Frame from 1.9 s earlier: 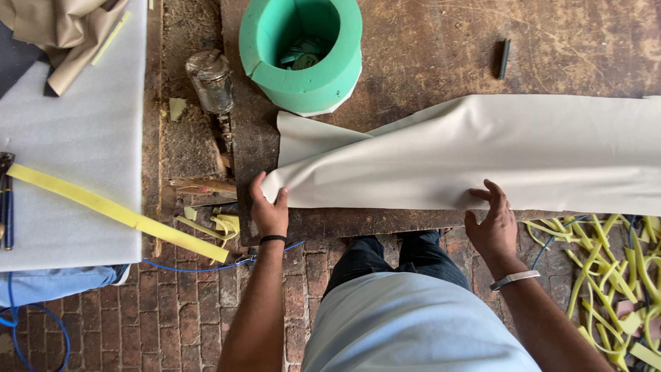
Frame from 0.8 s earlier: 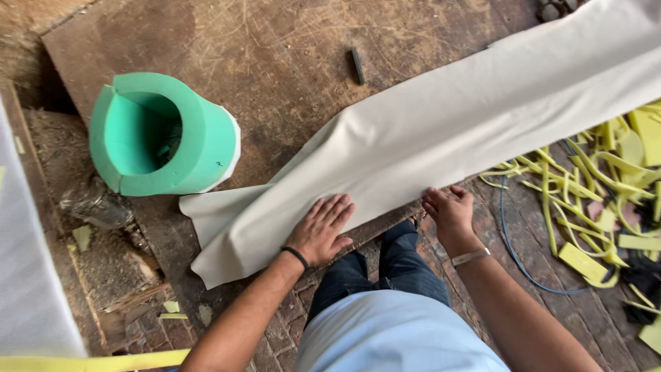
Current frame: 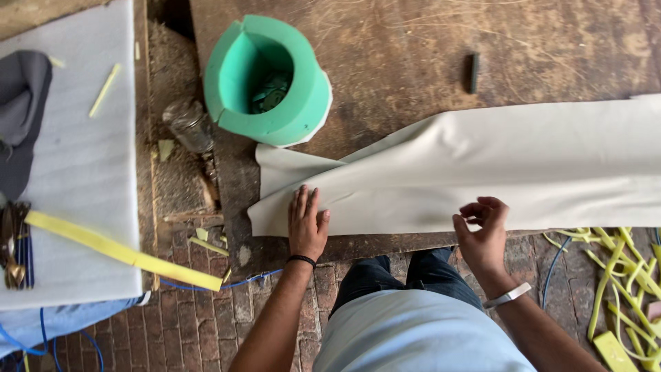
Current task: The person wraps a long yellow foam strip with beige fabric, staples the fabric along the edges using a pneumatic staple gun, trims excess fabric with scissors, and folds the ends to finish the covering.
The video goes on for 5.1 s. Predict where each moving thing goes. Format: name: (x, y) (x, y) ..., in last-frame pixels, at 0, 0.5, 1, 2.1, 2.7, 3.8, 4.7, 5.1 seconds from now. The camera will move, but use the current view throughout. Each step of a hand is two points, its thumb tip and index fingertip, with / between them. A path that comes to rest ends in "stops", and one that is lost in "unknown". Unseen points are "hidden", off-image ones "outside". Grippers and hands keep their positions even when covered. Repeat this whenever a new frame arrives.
long strip covered in beige fabric: (475, 174) (449, 173) (455, 174) (630, 180) outside outside outside outside
left hand: (327, 210)/(315, 187) (270, 208)/(286, 194) (278, 204)/(290, 193) (588, 251)/(620, 217) outside outside outside outside
right hand: (455, 217)/(480, 201) (432, 227)/(446, 186) (436, 226)/(450, 184) (613, 320)/(642, 313) outside outside outside outside

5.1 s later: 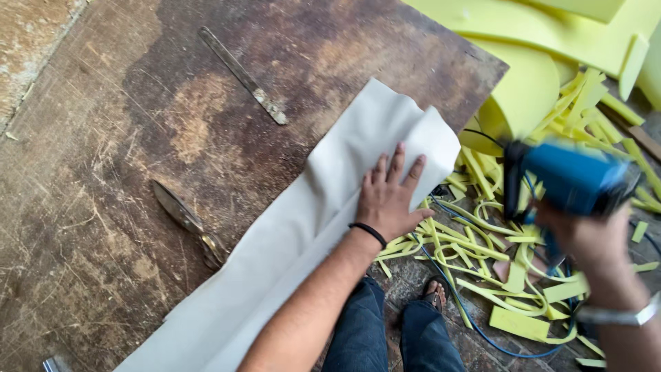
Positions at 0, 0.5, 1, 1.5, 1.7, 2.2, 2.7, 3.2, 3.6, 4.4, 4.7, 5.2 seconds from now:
long strip covered in beige fabric: (284, 248) (283, 275) (269, 270) (285, 259) (282, 256) (270, 246) (322, 218) (331, 198) (331, 193) (330, 197) (333, 200) (324, 211)
blue pneumatic staple gun: (563, 181) (474, 266) (456, 294) (449, 295) (456, 300) (477, 277) (484, 240) (487, 183) (488, 177) (466, 191) (456, 202) (439, 223)
left hand: (427, 201)/(424, 151) (365, 244)/(350, 200) (275, 352)/(244, 301) (306, 326)/(277, 270) (297, 324)/(273, 267) (290, 318)/(274, 259) (395, 229)/(383, 185) (432, 144)/(439, 112) (430, 153)/(457, 120) (401, 189)/(418, 148) (400, 194)/(418, 146) (373, 221)/(386, 186)
right hand: (524, 205)/(539, 171) (453, 282)/(458, 269) (441, 304)/(444, 291) (431, 305)/(437, 296) (438, 311)/(442, 301) (458, 293)/(463, 276) (456, 251)/(465, 245) (458, 200)/(467, 186) (458, 192)/(468, 175) (444, 205)/(453, 186) (434, 218)/(440, 202) (422, 235)/(424, 219)

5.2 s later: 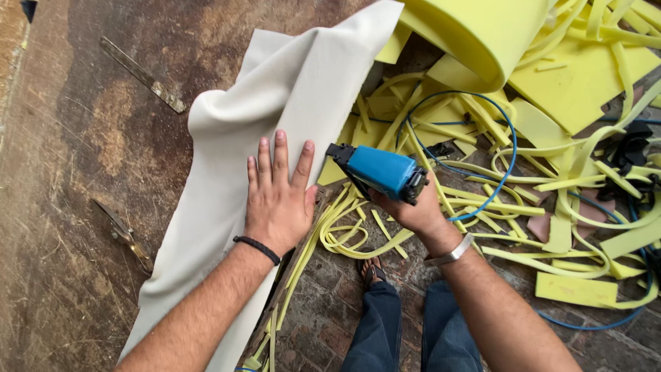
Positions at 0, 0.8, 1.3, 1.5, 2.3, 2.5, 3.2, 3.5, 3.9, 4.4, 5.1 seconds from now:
long strip covered in beige fabric: (238, 186) (239, 188) (235, 200) (224, 234) (198, 301) (209, 281) (189, 332) (190, 330) (178, 356) (176, 362) outside
blue pneumatic staple gun: (379, 172) (359, 218) (337, 255) (345, 255) (313, 299) (316, 298) (296, 339) (296, 344) (289, 356) outside outside
left hand: (312, 188)/(307, 142) (285, 245)/(276, 204) (286, 254)/(270, 208) (263, 293)/(251, 255) (266, 295)/(250, 255) (243, 318)/(226, 283) (254, 330)/(237, 297) (226, 364)/(208, 337) outside/(221, 352) outside/(215, 351) outside
right hand: (374, 193)/(375, 173) (348, 238)/(351, 225) (336, 277)/(339, 266) (334, 275)/(340, 256) (307, 318)/(310, 302) (306, 316)/(311, 299) (291, 358)/(294, 345) (289, 362)/(291, 347) (285, 371)/(284, 364) outside outside

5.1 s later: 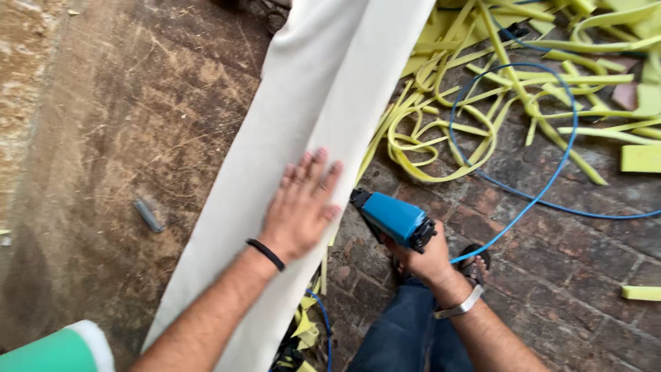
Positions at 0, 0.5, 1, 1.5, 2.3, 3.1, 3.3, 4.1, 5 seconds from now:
long strip covered in beige fabric: (279, 170) (286, 166) (284, 169) (282, 182) (268, 201) (250, 249) (244, 256) (238, 275) (227, 305)
blue pneumatic staple gun: (393, 218) (391, 224) (414, 170) (388, 208) (381, 233) (363, 263) (366, 260) (348, 289) (329, 328)
left hand: (340, 192)/(335, 149) (346, 192)/(348, 146) (343, 195)/(350, 146) (342, 203)/(338, 144) (325, 239)/(320, 192) (304, 269)/(300, 236) (305, 264)/(303, 230) (296, 277)/(281, 233) (288, 313)/(278, 274)
right hand: (385, 239)/(390, 222) (386, 242)/(392, 235) (402, 194)/(408, 170) (384, 229)/(386, 214) (379, 253)/(387, 245) (358, 286)/(361, 274) (358, 282)/(361, 267) (343, 310)/(346, 291) (326, 347)/(332, 335)

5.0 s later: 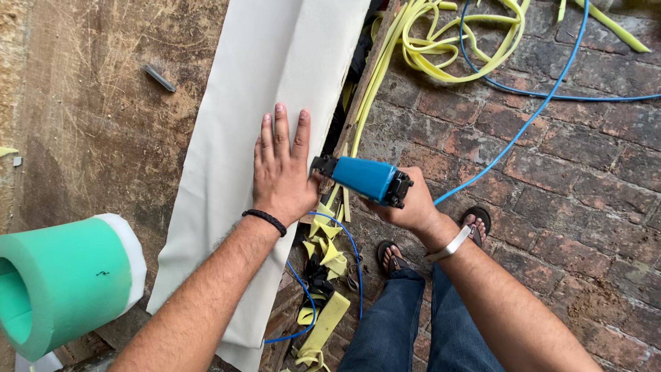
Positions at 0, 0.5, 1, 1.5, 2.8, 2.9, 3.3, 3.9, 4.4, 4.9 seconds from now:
long strip covered in beige fabric: (248, 155) (250, 164) (246, 174) (238, 193) (235, 219) (242, 220) (239, 228) (241, 229) (245, 213) (261, 126)
blue pneumatic staple gun: (362, 179) (364, 187) (354, 210) (343, 245) (323, 277) (325, 278) (323, 290) (309, 318) (379, 331) (566, 344)
left hand: (315, 173)/(301, 111) (297, 212)/(283, 175) (300, 219)/(290, 176) (279, 219)/(267, 174) (281, 265)/(264, 223) (269, 267)/(249, 230) (275, 297)/(262, 262) (260, 298)/(265, 258) (282, 313)/(266, 256) (289, 309)/(269, 246)
right hand: (361, 198)/(367, 188) (358, 209)/(360, 194) (354, 230)/(359, 219) (345, 270)/(352, 260) (324, 299)/(331, 288) (324, 300)/(329, 290) (322, 311)/(326, 300) (312, 340)/(321, 327) (370, 349)/(374, 333) (533, 363)/(546, 343)

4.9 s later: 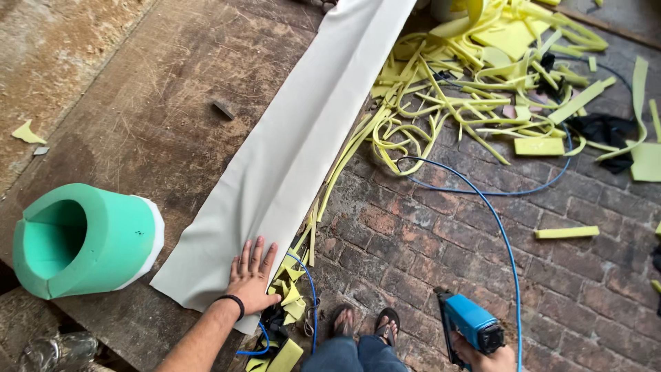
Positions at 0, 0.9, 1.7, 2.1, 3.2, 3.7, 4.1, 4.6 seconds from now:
long strip covered in beige fabric: (284, 160) (334, 84) (346, 46) (335, 83) (318, 104) stops
blue pneumatic staple gun: (469, 322) (491, 184) (507, 8) outside (356, 18) (348, 27) (353, 23) outside
left hand: (278, 298)/(273, 243) (376, 137)/(370, 101) (386, 81)/(361, 50) (361, 122)/(325, 102) (349, 16)/(337, 25) (342, 24)/(328, 33) (348, 24)/(336, 31) (373, 23)/(370, 32)
right hand: (451, 338)/(458, 326) (484, 197)/(495, 201) (502, 18)/(515, 25) outside outside outside (385, 11)/outside outside

